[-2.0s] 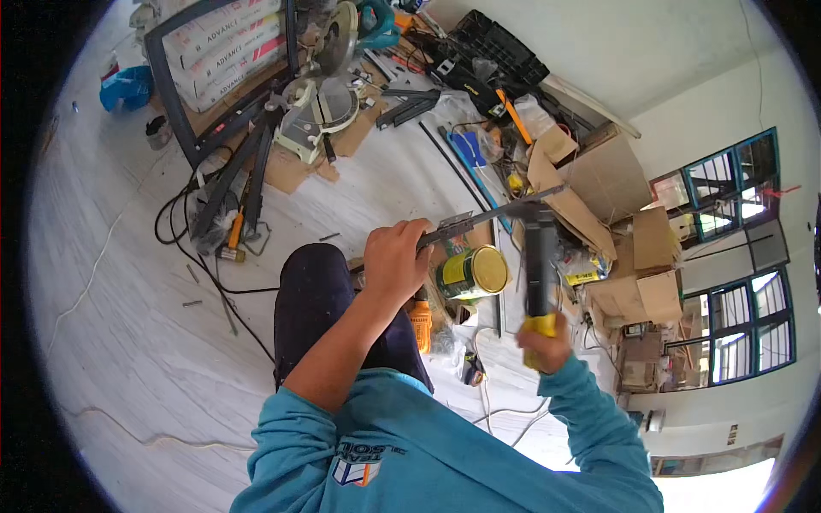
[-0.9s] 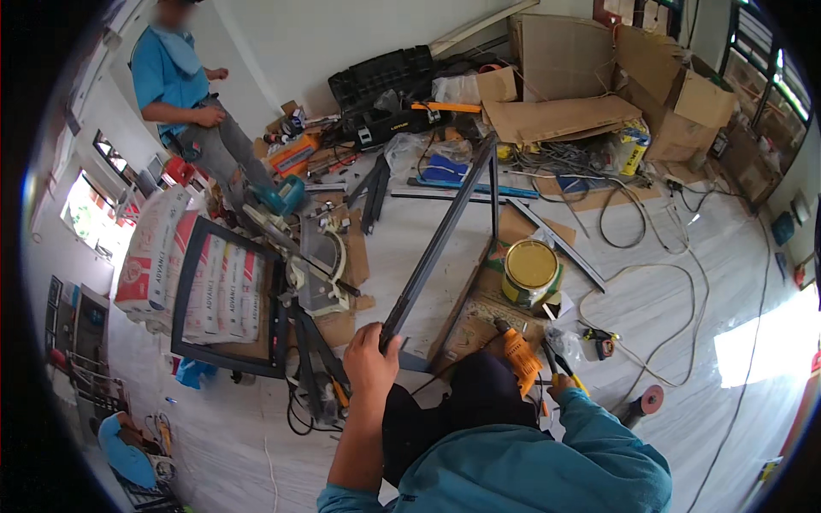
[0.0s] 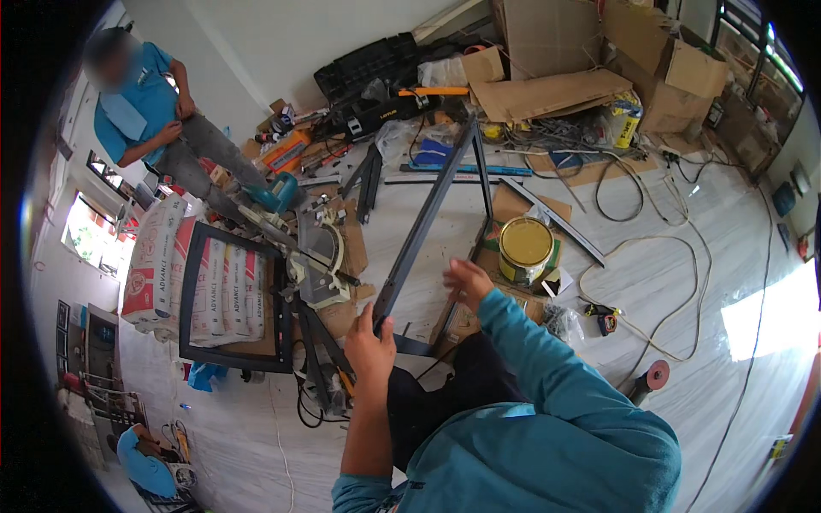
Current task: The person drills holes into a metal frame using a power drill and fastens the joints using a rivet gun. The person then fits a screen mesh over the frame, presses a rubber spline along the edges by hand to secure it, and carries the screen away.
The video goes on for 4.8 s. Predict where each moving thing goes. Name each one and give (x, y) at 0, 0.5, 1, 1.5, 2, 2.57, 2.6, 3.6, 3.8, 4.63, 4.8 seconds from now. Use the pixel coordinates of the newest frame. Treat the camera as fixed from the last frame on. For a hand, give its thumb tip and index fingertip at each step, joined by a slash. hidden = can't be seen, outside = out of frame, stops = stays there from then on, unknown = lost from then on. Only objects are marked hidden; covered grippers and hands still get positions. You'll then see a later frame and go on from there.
dark grey metal frame: (427, 218) (360, 203) (229, 268) (185, 277) (271, 278) (389, 276) (386, 291) (432, 275) (429, 272) (423, 280) (419, 280)
left hand: (386, 319)/(369, 304) (347, 326)/(308, 304) (267, 421)/(276, 415) (283, 422)/(288, 409) (367, 352)/(369, 347) (317, 365)/(297, 354) (319, 360)/(300, 349) (401, 320)/(396, 322) (390, 319)/(385, 322) (395, 316)/(391, 313) (396, 308)/(401, 307)
right hand: (454, 262)/(451, 262) (322, 268)/(339, 245) (336, 163)/(319, 193) (324, 116)/(283, 124) (228, 168)/(213, 202) (376, 211)/(380, 226) (381, 214)/(385, 229) (448, 209)/(448, 216) (436, 213)/(438, 220) (402, 254)/(411, 245) (400, 250)/(417, 250)

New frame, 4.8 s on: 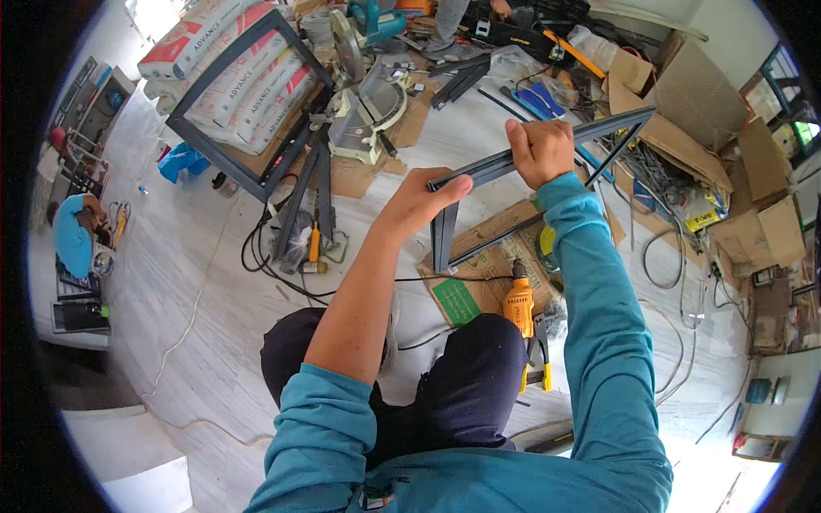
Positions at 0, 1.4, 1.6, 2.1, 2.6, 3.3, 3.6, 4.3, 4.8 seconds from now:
dark grey metal frame: (507, 173) (490, 162) (494, 167) (494, 162) (499, 171) (506, 167) stops
orange power drill: (518, 304) (518, 304) (517, 312) (518, 309) (568, 275) (519, 311) (518, 312) (512, 310) (509, 315)
left hand: (468, 181)/(462, 189) (386, 140)/(441, 136) (390, 132)/(443, 129) (402, 129)/(442, 123) (371, 132)/(446, 151) (384, 133)/(451, 154) (397, 131)/(457, 151) stops
right hand: (509, 129)/(520, 145) (524, 313)/(540, 323) (527, 323)/(536, 341) (537, 324)/(519, 316) (549, 326)/(552, 300) (492, 388)/(506, 355) (508, 386)/(510, 352) (495, 381)/(504, 349) (490, 383)/(505, 350)

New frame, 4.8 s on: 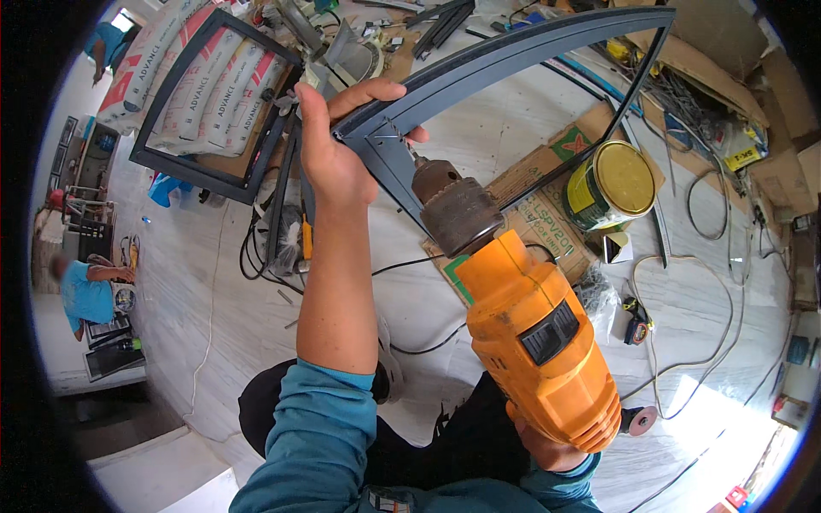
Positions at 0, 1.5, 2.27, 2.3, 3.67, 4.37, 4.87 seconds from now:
dark grey metal frame: (494, 97) (501, 87) (495, 86) (496, 86) (463, 90) (478, 94) (483, 91)
orange power drill: (529, 327) (542, 344) (531, 349) (531, 348) (550, 330) (551, 330) (550, 323)
left hand: (285, 93)/(395, 91) (300, 101)/(401, 102) (292, 102)/(403, 102) (292, 103)/(403, 101) (280, 107)/(395, 100) stops
right hand: (510, 408)/(529, 364) (567, 430)/(569, 392) (526, 419)/(557, 373) (528, 418)/(558, 372) outside/(600, 506) (563, 423)/(563, 380) (530, 405)/(551, 361)

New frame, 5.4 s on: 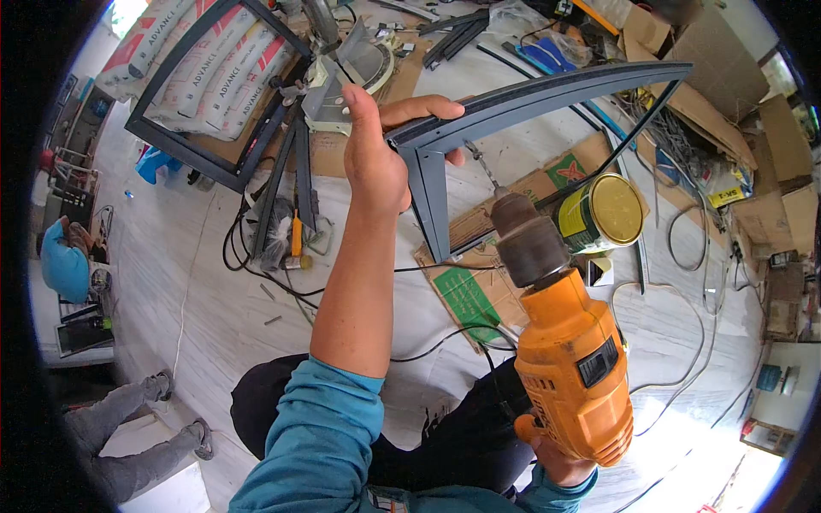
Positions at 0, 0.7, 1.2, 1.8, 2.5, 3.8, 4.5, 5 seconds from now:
dark grey metal frame: (532, 124) (534, 127) (531, 129) (534, 140) (448, 252) (462, 236) stops
orange power drill: (570, 346) (552, 343) (556, 345) (548, 346) (585, 347) (468, 351) stops
left hand: (330, 94)/(451, 113) (342, 100)/(460, 120) (345, 110)/(463, 127) (341, 107)/(456, 123) (346, 78)/(443, 97) (463, 143)/(460, 96) (466, 151)/(467, 102) (456, 140)/(458, 98)
right hand: (532, 433)/(547, 399) (529, 425)/(541, 390) (541, 423)/(545, 388) (530, 414)/(565, 375) (539, 439)/(583, 382) (453, 376)/(452, 363) (545, 308)/(547, 305) (575, 297)/(576, 297)

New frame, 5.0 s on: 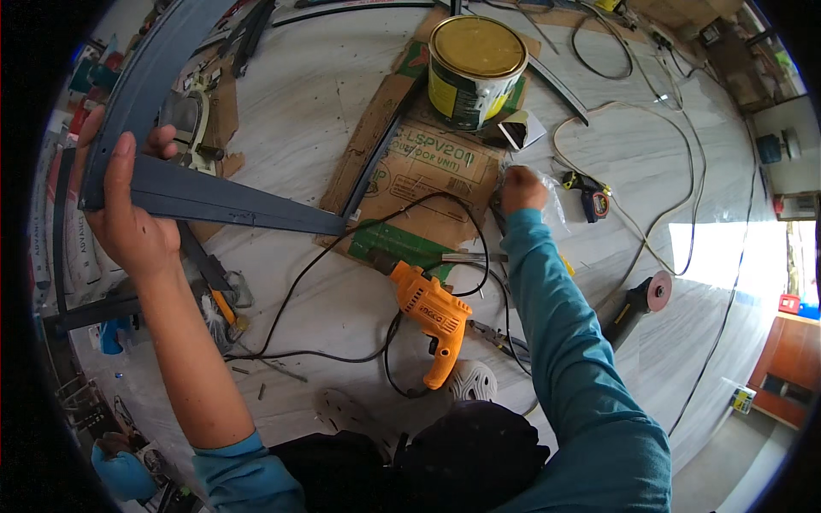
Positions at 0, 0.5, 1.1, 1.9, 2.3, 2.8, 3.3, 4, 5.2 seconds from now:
dark grey metal frame: (237, 203) (243, 203) (241, 204) (221, 208) (184, 202) (216, 253) (237, 211) (238, 222) (214, 241)
rivet gun with yellow handles: (564, 263) (564, 263) (564, 263) (506, 239) (503, 231) (523, 240) (534, 263) stops
clear plastic bag of rivets: (545, 203) (516, 177) (507, 182) (529, 186) (529, 186) (529, 186) (522, 186) (512, 201) (512, 201)
small silver rivet: hidden hidden hidden hidden hidden hidden hidden (562, 185) (485, 252)
left hand: (123, 139)/(116, 106) (120, 151)/(113, 116) (120, 156)/(111, 119) (133, 136)/(127, 95) (144, 130)/(141, 85) (131, 137)/(127, 93) (125, 148)/(120, 104) (128, 152)/(124, 104) (119, 151)/(98, 105)
right hand: (508, 172)/(510, 171) (518, 177)/(525, 165) (516, 171)/(524, 162) (512, 239)/(512, 220) (508, 244)/(504, 218) (525, 258)/(524, 234) (542, 217)/(539, 204) (551, 204)/(557, 198) (476, 259)/(476, 260)

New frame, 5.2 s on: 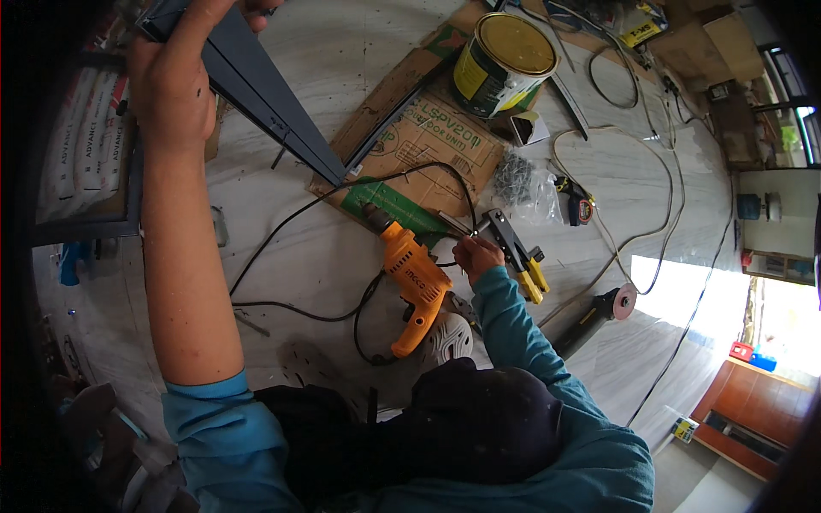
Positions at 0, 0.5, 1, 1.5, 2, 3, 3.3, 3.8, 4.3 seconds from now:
dark grey metal frame: (282, 113) (275, 108) (261, 61) (268, 58) (311, 63) outside outside outside outside
rivet gun with yellow handles: (516, 254) (516, 254) (516, 254) (512, 251) (516, 246) (527, 232) (571, 82) (268, 99) (291, 116)
small silver rivet: (476, 232) (476, 229) hidden hidden hidden hidden hidden outside outside
left hand: outside outside (248, 20)/outside outside outside outside outside unknown
right hand: (466, 237)/(465, 238) (470, 233)/(473, 236) (461, 224)/(469, 223) (420, 184)/(426, 183) (331, 166)/(330, 165) (576, 197)/(542, 166) (679, 16)/outside (221, 71)/outside (245, 88)/outside

